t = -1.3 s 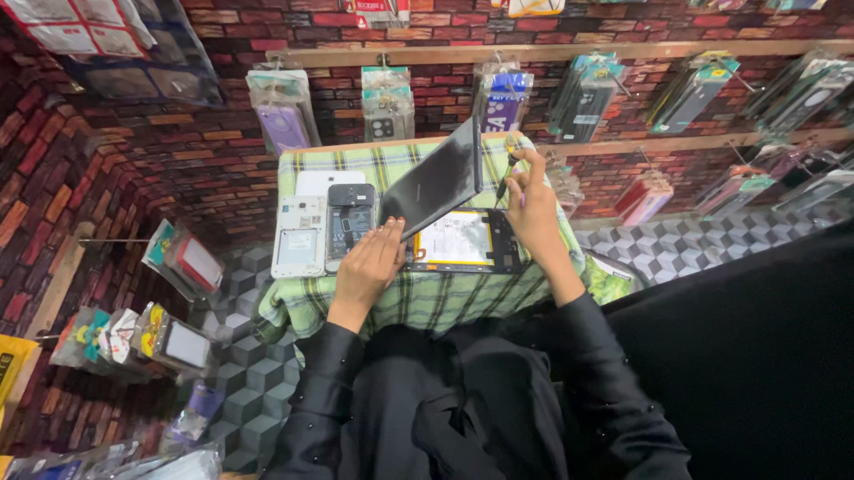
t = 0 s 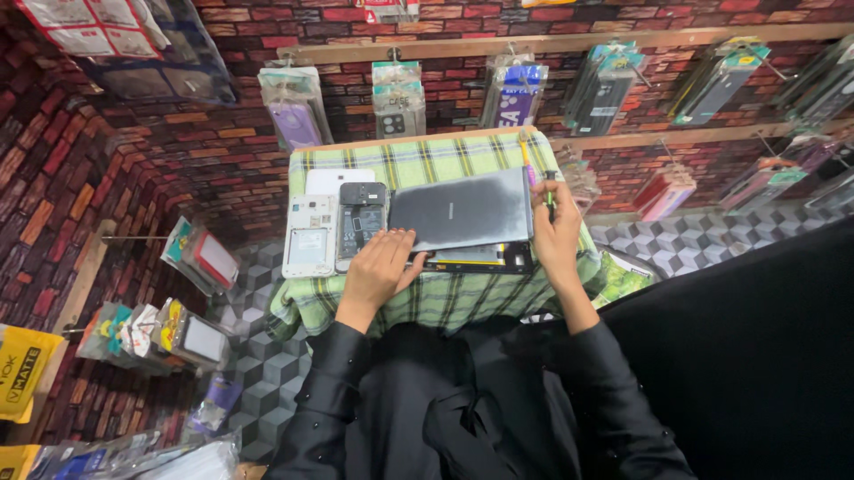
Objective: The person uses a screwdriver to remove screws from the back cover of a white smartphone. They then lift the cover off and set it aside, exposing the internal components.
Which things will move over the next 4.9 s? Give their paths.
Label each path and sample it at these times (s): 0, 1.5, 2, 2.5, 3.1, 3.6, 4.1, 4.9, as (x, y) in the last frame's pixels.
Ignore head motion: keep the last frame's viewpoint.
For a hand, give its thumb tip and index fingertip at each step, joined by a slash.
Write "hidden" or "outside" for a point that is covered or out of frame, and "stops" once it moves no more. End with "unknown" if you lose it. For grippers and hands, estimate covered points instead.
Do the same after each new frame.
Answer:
white smartphone with open back: (311, 235) (325, 221) (323, 227) (326, 232) (319, 222) (290, 203) (229, 187) (298, 205)
black smartphone with exposed battery: (362, 224) (372, 218) (369, 225) (372, 232) (357, 227) (288, 200) (238, 197) (332, 212)
gray tablet with loose back cover: (460, 213) (472, 254) (471, 258) (477, 261) (478, 256) (437, 242) (342, 230) (357, 213)
green and black screwdriver: (550, 197) (516, 269) (510, 277) (517, 280) (543, 273) (479, 272) (302, 272) (415, 228)
left hand: (421, 251)/(409, 231) (368, 266)/(360, 213) (365, 273)/(358, 217) (358, 285)/(360, 227) (335, 265)/(337, 225) (283, 231)/(280, 227) (249, 245)/(239, 204) (317, 231)/(324, 201)
right hand: (543, 205)/(536, 192) (532, 311)/(491, 256) (531, 315)/(486, 267) (539, 317)/(494, 271) (526, 294)/(521, 266) (477, 276)/(472, 268) (329, 285)/(332, 284) (389, 256)/(403, 224)

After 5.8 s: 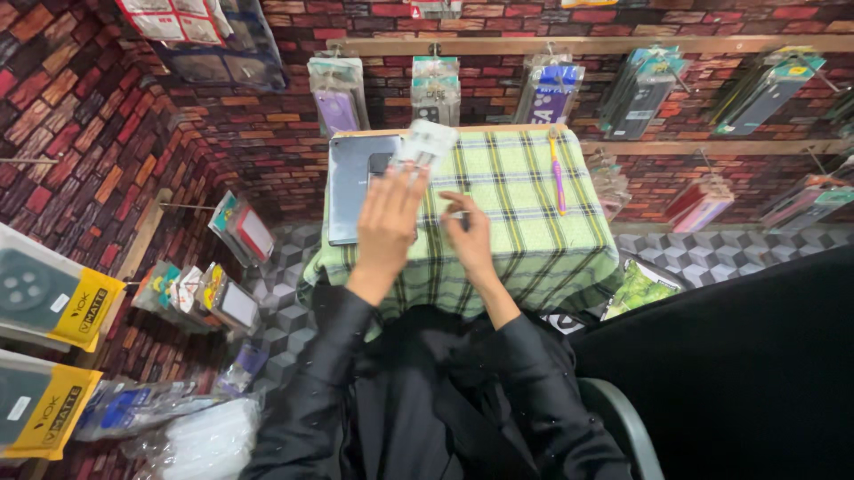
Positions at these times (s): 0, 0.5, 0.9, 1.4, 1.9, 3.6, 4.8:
white smartphone with open back: (420, 155) (477, 207) (464, 214) stops
green and black screwdriver: (464, 220) (485, 219) (479, 207) (516, 196) (537, 182) (536, 172) (545, 182)
left hand: (405, 204)/(421, 167) (469, 230)/(477, 212) (451, 231)/(460, 192) (473, 237)/(460, 188) (473, 234)/(456, 185) (461, 437)/(539, 475) (458, 205)/(453, 183)
right hand: (446, 214)/(445, 191) (476, 214)/(483, 198) (459, 212)/(465, 199) (515, 180)/(514, 161) (538, 169)/(562, 150) (536, 169)/(557, 146) (556, 168)/(576, 152)

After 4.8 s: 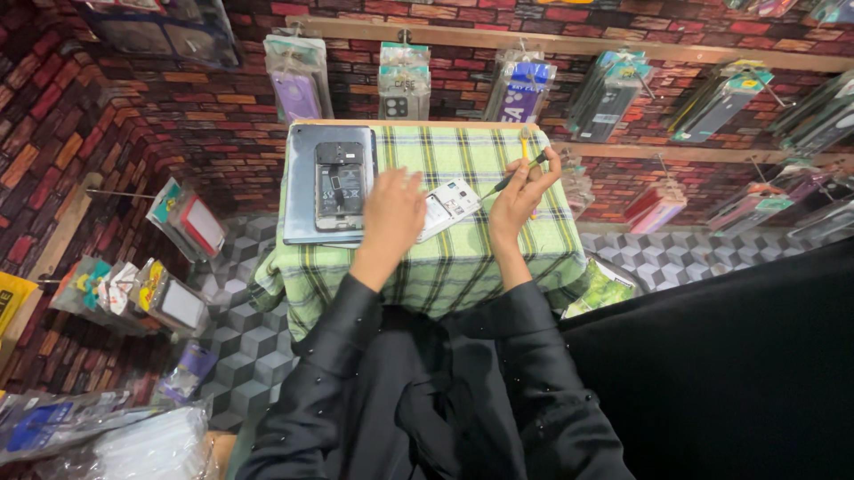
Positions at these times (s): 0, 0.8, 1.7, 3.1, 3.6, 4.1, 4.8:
left hand: (424, 197)/(419, 174) (461, 224)/(449, 192) (459, 224)/(448, 195) (459, 226)/(458, 211) stops
right hand: (525, 163)/(546, 147) (519, 160)/(539, 142) (492, 167)/(511, 133) (493, 173)/(526, 144) (500, 177)/(527, 143) (504, 173)/(528, 144) (508, 170)/(535, 142)

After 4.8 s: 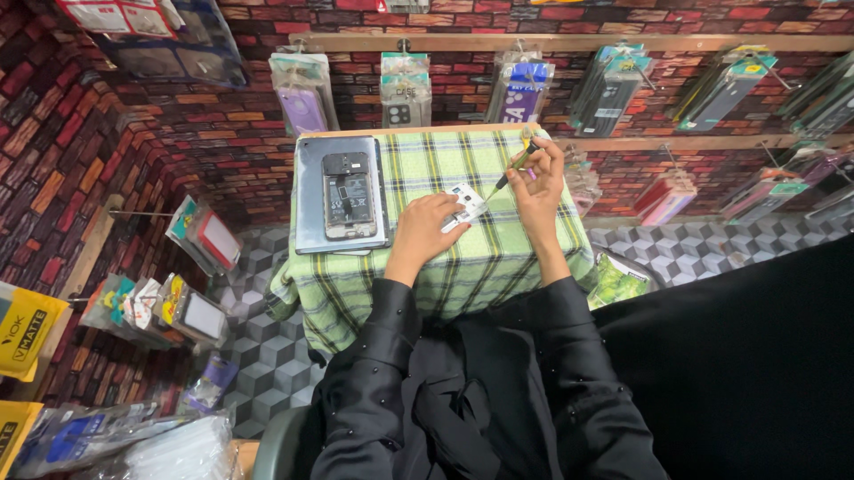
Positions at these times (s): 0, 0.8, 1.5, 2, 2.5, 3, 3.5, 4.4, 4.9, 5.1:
white smartphone with open back: (452, 211) (434, 219) (453, 219) (444, 197) stops
green and black screwdriver: (511, 172) (524, 170) (550, 159) (495, 176) (498, 180) stops
left hand: (466, 226)/(461, 208) (495, 215)/(494, 196) (439, 212)/(465, 202) (430, 195)/(430, 187) (463, 212)/(469, 204) (463, 214)/(471, 205) (463, 212)/(469, 206) (466, 218)/(469, 208) stops
right hand: (509, 169)/(534, 140) (529, 165)/(556, 140) (544, 159)/(583, 139) (490, 181)/(511, 140) (494, 180)/(515, 145) (488, 190)/(513, 158) (489, 188)/(514, 160) (481, 199)/(499, 155) (493, 189)/(519, 157) (495, 191)/(517, 155)

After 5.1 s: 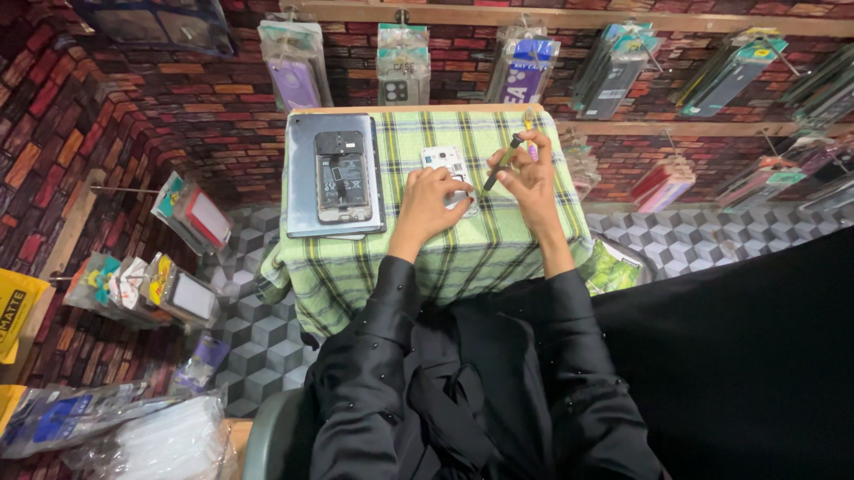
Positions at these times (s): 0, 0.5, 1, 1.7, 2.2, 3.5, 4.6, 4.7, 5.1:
right hand: (497, 173)/(522, 136) (491, 177)/(521, 133) (487, 181)/(517, 134) (485, 181)/(512, 135) (475, 183)/(503, 143) (480, 179)/(504, 150) (495, 178)/(522, 146) stops

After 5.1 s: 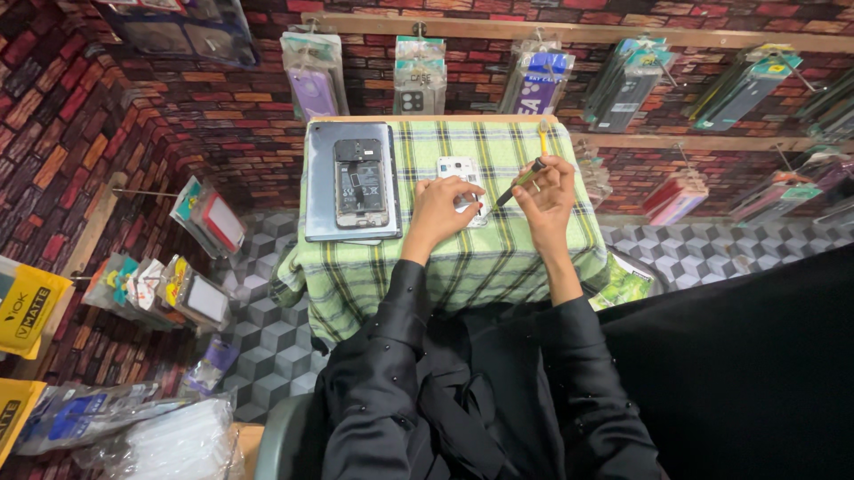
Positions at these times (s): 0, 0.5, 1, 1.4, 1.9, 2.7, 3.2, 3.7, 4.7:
right hand: (514, 190)/(541, 161) (521, 188)/(549, 162) (519, 190)/(548, 162) (512, 195)/(541, 162) (520, 201)/(524, 161) (503, 195)/(532, 162) stops

